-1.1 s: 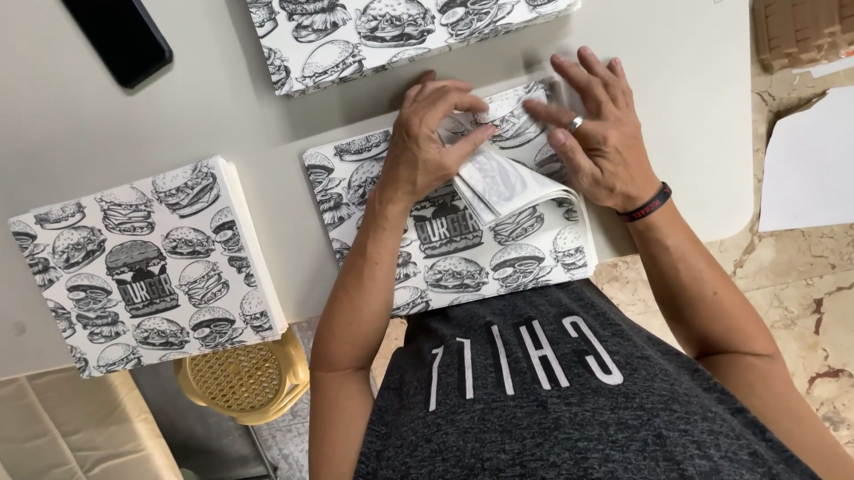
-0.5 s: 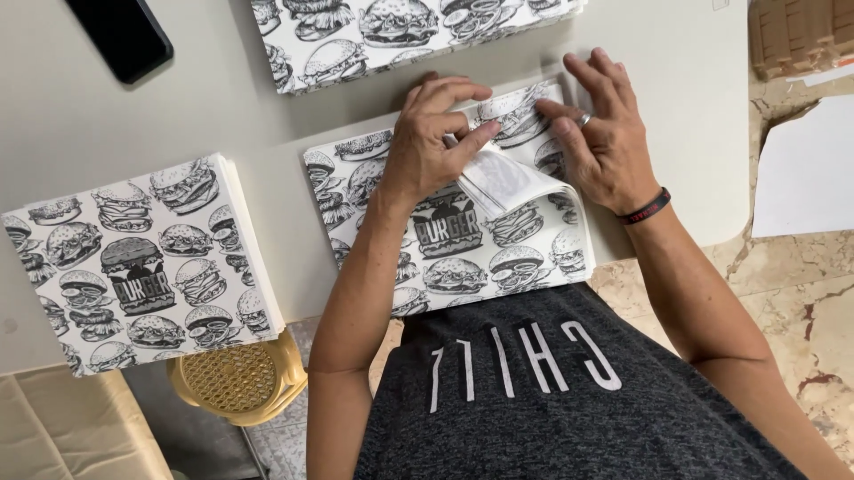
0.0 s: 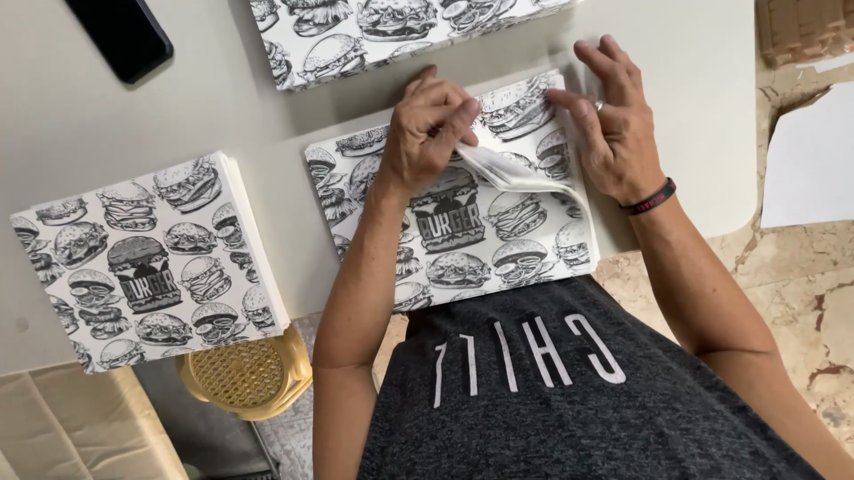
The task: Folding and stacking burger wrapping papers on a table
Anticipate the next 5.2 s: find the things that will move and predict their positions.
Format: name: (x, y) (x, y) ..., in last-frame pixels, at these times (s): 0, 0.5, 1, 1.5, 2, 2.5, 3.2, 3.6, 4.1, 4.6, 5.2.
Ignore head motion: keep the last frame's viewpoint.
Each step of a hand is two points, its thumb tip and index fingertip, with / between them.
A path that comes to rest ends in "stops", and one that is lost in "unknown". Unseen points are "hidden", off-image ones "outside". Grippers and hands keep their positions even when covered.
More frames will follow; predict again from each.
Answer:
left hand: (474, 118)/(470, 150) (491, 131)/(477, 116) (489, 123)/(477, 138) (483, 122)/(471, 152) (483, 125)/(477, 122) (491, 125)/(472, 138) (489, 123)/(471, 137) (482, 118)/(467, 152) (483, 125)/(471, 121) (490, 121)/(477, 136) (478, 114)/(478, 136)
right hand: (579, 109)/(552, 98) (582, 111)/(555, 92) (559, 122)/(535, 104) (569, 110)/(547, 97) (589, 104)/(556, 94) (561, 122)/(531, 106) (563, 122)/(532, 107) (579, 103)/(549, 95) (586, 107)/(551, 93) (561, 123)/(531, 105) (564, 114)/(538, 101)

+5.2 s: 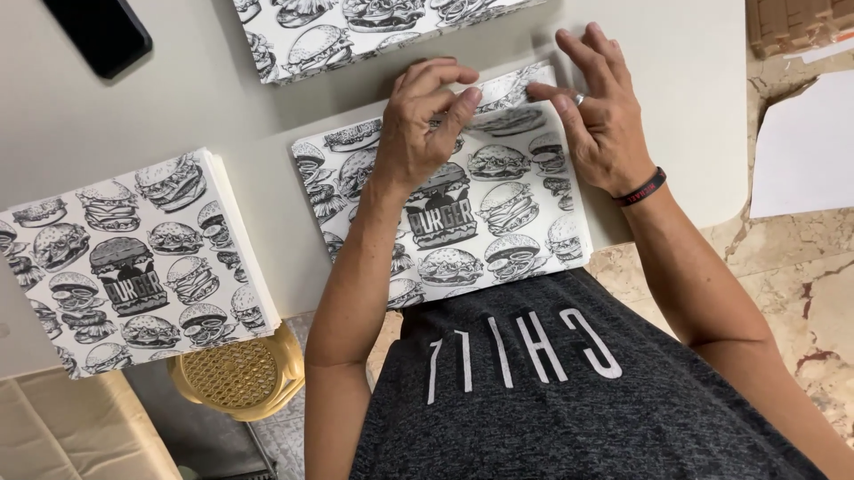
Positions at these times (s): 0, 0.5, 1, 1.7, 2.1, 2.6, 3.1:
left hand: (472, 102)/(472, 126) (456, 113)/(469, 118) (467, 108)/(474, 134) (493, 126)/(467, 132) (475, 121)/(469, 140) (491, 126)/(470, 120) (489, 112)/(470, 129)
right hand: (560, 101)/(533, 88) (588, 124)/(549, 98) (581, 142)/(550, 121) (555, 115)/(527, 90) (582, 92)/(548, 82) (563, 116)/(526, 96) (564, 105)/(536, 87)

